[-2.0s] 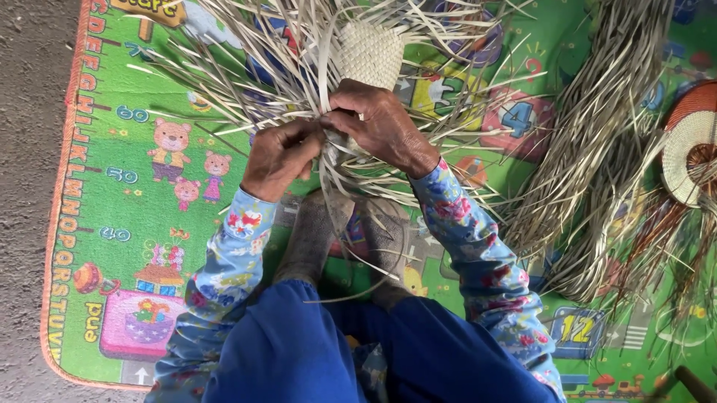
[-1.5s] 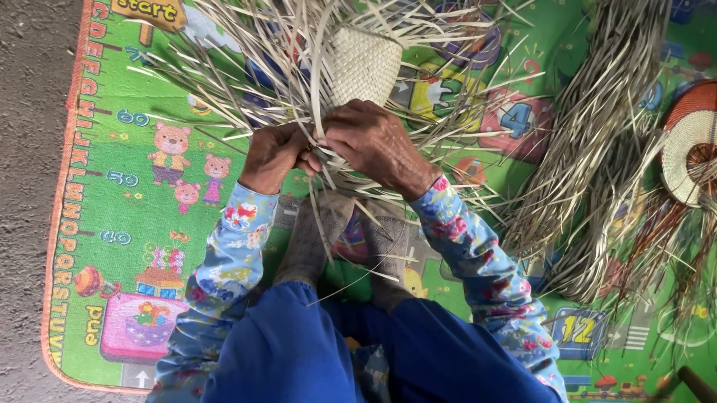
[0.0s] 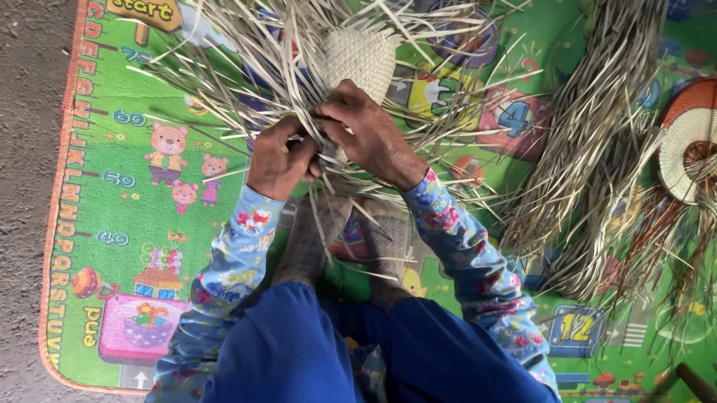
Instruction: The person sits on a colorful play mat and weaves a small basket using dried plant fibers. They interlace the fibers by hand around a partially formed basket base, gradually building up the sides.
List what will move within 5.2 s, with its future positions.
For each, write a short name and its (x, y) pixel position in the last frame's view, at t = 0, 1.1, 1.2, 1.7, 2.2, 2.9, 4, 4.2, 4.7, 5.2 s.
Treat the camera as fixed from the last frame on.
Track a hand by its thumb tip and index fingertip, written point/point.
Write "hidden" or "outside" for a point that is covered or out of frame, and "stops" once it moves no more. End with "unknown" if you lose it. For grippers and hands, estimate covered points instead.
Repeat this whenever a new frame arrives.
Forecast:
left hand: (315, 135)/(318, 137) (324, 130)/(313, 143) (322, 126)/(309, 146) (323, 130)/(321, 126) (329, 117)/(300, 90) (306, 144)/(280, 108) (305, 145)/(307, 144) (314, 146)/(315, 151) (310, 138)/(310, 140) (311, 134)/(313, 130)
right hand: (323, 120)/(318, 116) (385, 86)/(347, 112) (496, 53)/(421, 104) (325, 137)/(310, 114) (317, 134)/(310, 131) (351, 125)/(325, 111) (327, 149)/(307, 139) (363, 91)/(336, 84) (311, 130)/(315, 135) (313, 128)/(315, 126)

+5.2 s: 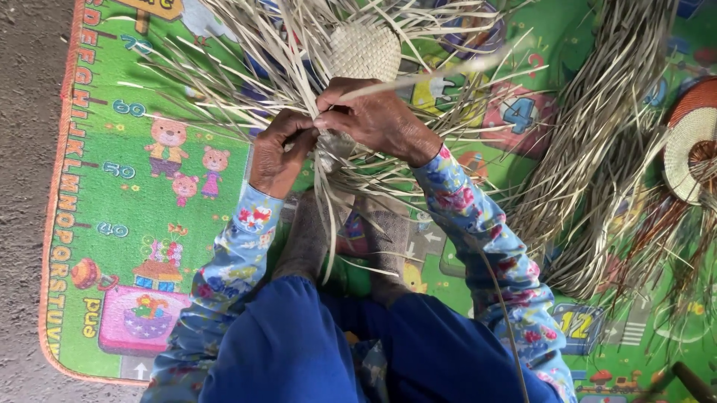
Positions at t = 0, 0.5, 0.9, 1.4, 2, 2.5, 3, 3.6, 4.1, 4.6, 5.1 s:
left hand: (315, 127)/(317, 124) (311, 141)/(317, 141) (311, 142)/(318, 140) (311, 133)/(316, 139) (331, 137)/(329, 153) (316, 122)/(314, 136) (330, 117)/(317, 136) (327, 103)/(311, 125) (194, 43)/(225, 56) (279, 98)/(304, 121) (298, 8)/(305, 23)
right hand: (317, 122)/(320, 120) (318, 125)/(316, 125) (315, 123)/(313, 133) (322, 131)/(314, 130) (319, 79)/(305, 58) (332, 127)/(328, 121) (319, 149)/(327, 162) (309, 174)/(349, 172) (334, 173)/(352, 178) (338, 167)/(349, 181) (327, 161)/(340, 163)

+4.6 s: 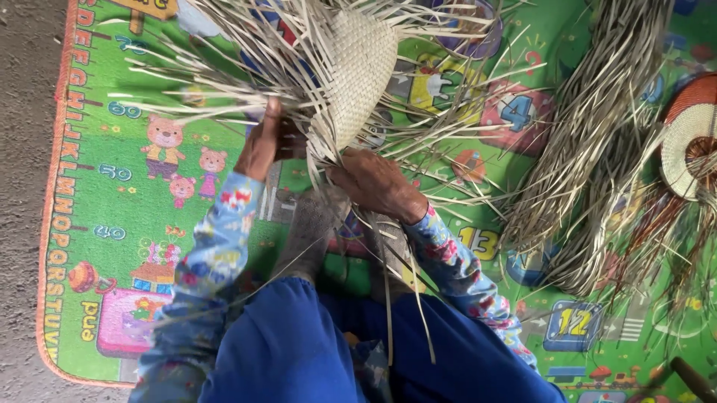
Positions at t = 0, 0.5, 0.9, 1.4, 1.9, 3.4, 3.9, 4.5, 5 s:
partly woven straw basket: (357, 74) (363, 62) (361, 62) (363, 58) (365, 60) (351, 55) (369, 53) (362, 47) (370, 42)
left hand: (273, 98)/(299, 121) (291, 7)/(299, 22) (271, 112)/(295, 138) (304, 96)/(308, 102) (252, 56)/(268, 58) (319, 106)/(308, 115) (341, 110)/(341, 109) (339, 105)/(328, 104) (333, 105)/(325, 101)
right hand: (334, 168)/(345, 182) (323, 162)/(336, 163) (317, 157)/(335, 156) (340, 168)/(342, 149) (345, 156)/(342, 145) (487, 107)/(492, 46) (352, 113)/(330, 98) (342, 104)/(342, 98) (236, 138)/(210, 114)

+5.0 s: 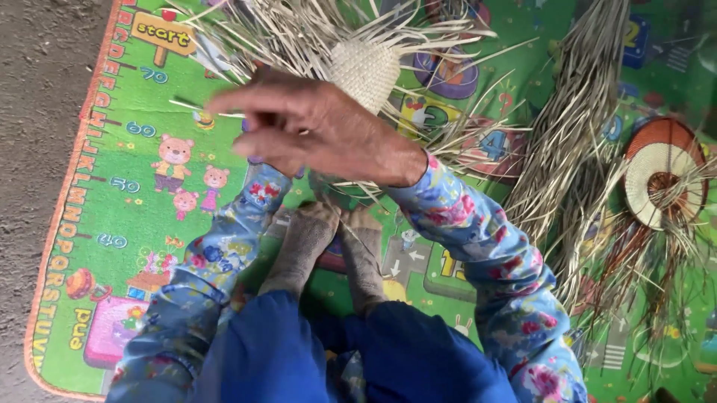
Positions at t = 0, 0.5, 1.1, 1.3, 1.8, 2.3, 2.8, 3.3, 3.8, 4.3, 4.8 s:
partly woven straw basket: (362, 76) (355, 79) (349, 83) (349, 82) (350, 85) (350, 75) stops
left hand: (328, 127)/(322, 124) (316, 175)/(319, 159) (306, 130)/(310, 134) (311, 134)/(313, 133) (311, 133)/(311, 132) (313, 135)/(316, 130) (310, 131)/(319, 128) (311, 133)/(315, 135) (304, 130)/(312, 135) (318, 133)/(321, 131) (311, 124)/(321, 130)
right hand: (247, 137)/(228, 119) (352, 118)/(361, 115) (339, 154)/(345, 129) (338, 145)/(318, 126) (400, 22)/(378, 9) (315, 123)/(319, 121) (310, 117)/(334, 115) (310, 120)/(326, 122) (312, 124)/(312, 130) (320, 103)/(314, 107) (311, 120)/(324, 114)

